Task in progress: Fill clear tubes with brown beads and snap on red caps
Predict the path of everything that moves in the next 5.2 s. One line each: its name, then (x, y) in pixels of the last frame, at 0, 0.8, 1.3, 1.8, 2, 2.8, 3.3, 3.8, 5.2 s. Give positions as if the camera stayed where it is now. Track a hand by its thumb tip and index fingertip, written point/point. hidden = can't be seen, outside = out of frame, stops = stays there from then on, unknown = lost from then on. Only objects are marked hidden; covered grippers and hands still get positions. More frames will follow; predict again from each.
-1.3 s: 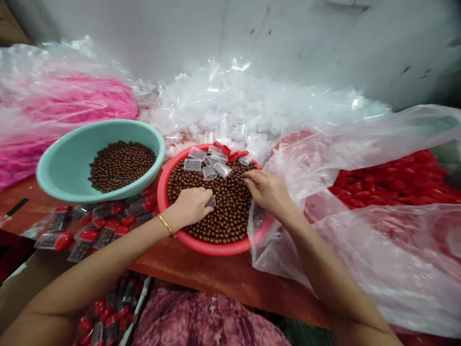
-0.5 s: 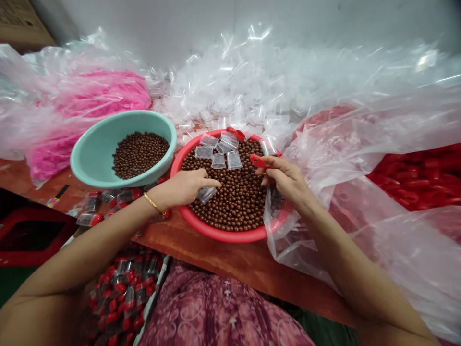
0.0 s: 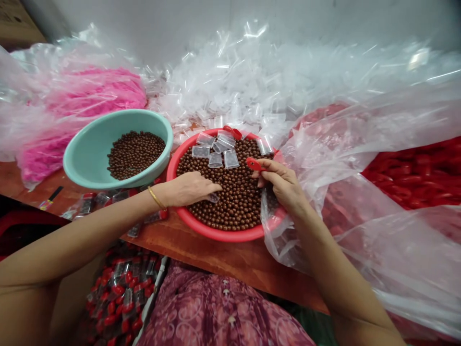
clear plastic tube: (216, 188) (235, 178) (216, 184) (214, 187) (211, 186) (213, 188) (209, 190) (206, 188) hidden
red snap cap: (254, 164) (255, 163) (247, 166) (226, 176) (225, 183) (222, 180) (214, 181) (210, 180) hidden
right hand: (261, 173)/(251, 164) (262, 172)/(254, 163) (249, 172)/(247, 168) (222, 184)/(219, 184) (223, 191)/(221, 185) (226, 180)/(219, 179) (218, 184)/(210, 176) (213, 182)/(208, 179) unknown

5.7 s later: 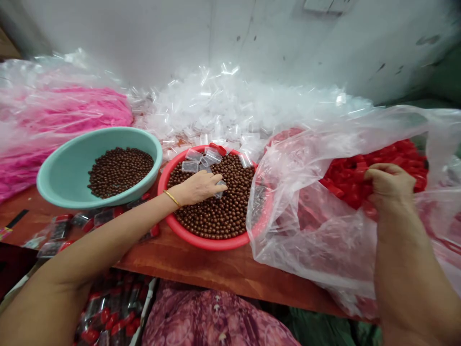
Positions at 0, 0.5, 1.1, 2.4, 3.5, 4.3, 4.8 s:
clear plastic tube: (219, 188) (199, 196) (219, 188) (211, 194) (210, 203) (217, 215) (150, 220)
handful of red caps: (366, 176) (236, 154) (225, 169) stops
red snap cap: hidden hidden hidden (223, 184) (216, 195) (224, 214) (158, 214)
left hand: (216, 190)/(223, 189) (193, 197)/(191, 201) (218, 196)/(220, 194) (218, 197)/(217, 193) (216, 212)/(214, 208) (220, 222)/(219, 214) (159, 221)/(151, 222)
right hand: (360, 170)/(362, 169) (238, 169)/(235, 164) (237, 159)/(231, 163) (226, 184)/(216, 182) (222, 204)/(209, 188) (210, 183)/(199, 167) (217, 196)/(217, 188)

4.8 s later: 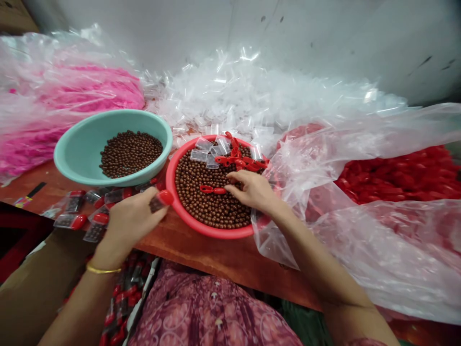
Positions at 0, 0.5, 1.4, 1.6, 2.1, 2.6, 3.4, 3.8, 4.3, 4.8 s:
clear plastic tube: (199, 156) (202, 153) (225, 178) (224, 180) (210, 180) (211, 182) (212, 184) (209, 183) (208, 191) (212, 200)
red snap cap: hidden hidden hidden hidden (230, 190) (223, 167) (222, 173) (215, 176) (216, 187) (219, 197)
red snap cap: (213, 190) (219, 180) (243, 168) (244, 168) hidden hidden hidden hidden hidden hidden
left hand: (166, 204)/(159, 204) (203, 157)/(212, 154) (227, 190)/(232, 185) (227, 187)/(231, 180) (216, 189)/(215, 179) (216, 192)/(218, 183) (217, 192)/(217, 189) (218, 188)/(213, 189) (221, 200)/(216, 195) (218, 209)/(215, 205)
right hand: (224, 186)/(225, 178) (228, 185)/(223, 183) (249, 170)/(244, 161) (252, 164)/(243, 164) (236, 195)/(237, 195) (218, 179)/(214, 178) (228, 180)/(222, 173) (227, 184)/(215, 173) (227, 198)/(214, 187) (229, 174)/(215, 165)

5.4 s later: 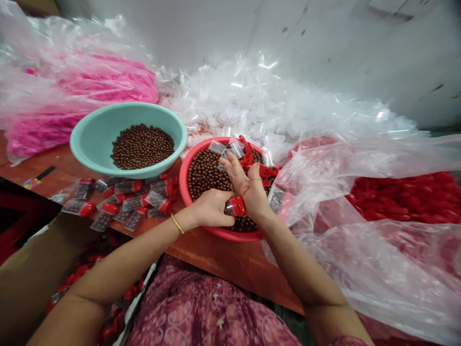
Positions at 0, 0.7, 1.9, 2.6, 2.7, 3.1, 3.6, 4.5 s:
clear plastic tube: (230, 207) (200, 199) hidden hidden hidden hidden hidden hidden
red snap cap: (238, 206) (207, 199) hidden hidden hidden hidden hidden hidden
clear plastic tube: (224, 162) (224, 162) hidden (239, 186) (236, 185) (232, 190) (227, 194) (210, 197)
red snap cap: hidden hidden (256, 173) (256, 174) (249, 177) (239, 181) (235, 190) (219, 194)
left hand: (230, 218)/(229, 212) (201, 200)/(197, 203) (228, 194)/(223, 200) (237, 197)/(245, 189) (237, 197)/(244, 188) (238, 200)/(241, 192) (234, 204)/(228, 202) (220, 200)/(210, 201)
right hand: (257, 159)/(223, 149) (241, 176)/(236, 173) (256, 178)/(255, 175) (262, 181)/(252, 169) (255, 185)/(245, 172) (246, 189)/(236, 174) (241, 201)/(232, 182) (265, 161)/(241, 158)

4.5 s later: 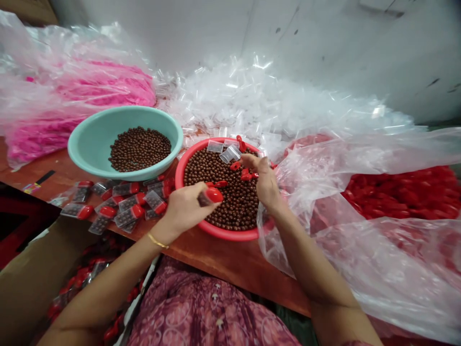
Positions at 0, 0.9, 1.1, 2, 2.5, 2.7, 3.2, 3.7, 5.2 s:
clear plastic tube: (215, 146) (219, 145) (221, 143) (235, 185) (236, 185) (235, 191) (226, 189) (230, 191) (229, 207)
red snap cap: hidden (245, 175) (247, 174) (254, 169) (256, 177) (259, 180) (253, 174) (239, 183) (236, 206)
left hand: (216, 200)/(205, 201) (222, 142)/(204, 147) (222, 146)/(210, 143) (237, 193)/(237, 192) (240, 195)/(240, 183) (240, 198)/(239, 191) (232, 191)/(231, 191) (235, 197)/(234, 192) (233, 217)/(232, 208)
right hand: (258, 161)/(236, 158) (245, 178)/(244, 174) (248, 177)/(245, 174) (255, 174)/(250, 169) (259, 173)/(250, 180) (256, 173)/(249, 175) (250, 171)/(254, 173) (241, 189)/(238, 183) (233, 176)/(218, 161)

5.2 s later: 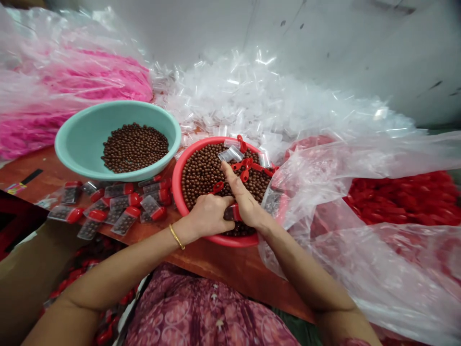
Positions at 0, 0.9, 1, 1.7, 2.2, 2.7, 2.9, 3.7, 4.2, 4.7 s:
clear plastic tube: (229, 212) (131, 247) (131, 247) (131, 247) (131, 247) hidden hidden hidden hidden hidden
red snap cap: (236, 211) (145, 239) (145, 239) (145, 239) (145, 239) hidden hidden hidden hidden hidden
clear plastic tube: (227, 155) (227, 155) (227, 155) (213, 186) (225, 187) (240, 188) (238, 195) (225, 196) (231, 203) (232, 217)
red snap cap: hidden (228, 191) (245, 184) (263, 178) (269, 175) (254, 179) (244, 184) (234, 192) (240, 200) (240, 215)
left hand: (232, 222)/(231, 211) (192, 172)/(199, 169) (211, 155)/(221, 153) (208, 178)/(204, 183) (228, 192)/(226, 195) (241, 199)/(244, 192) (242, 200)/(241, 197) (236, 205)/(229, 203) (233, 211)/(230, 207) (233, 220)/(228, 214)
right hand: (235, 181)/(218, 163) (234, 191)/(229, 189) (241, 188)/(236, 182) (253, 179)/(258, 182) (258, 176)/(262, 178) (258, 182)/(262, 178) (249, 192)/(249, 186) (244, 206)/(234, 188) (249, 199)/(235, 190) (250, 181)/(222, 161)

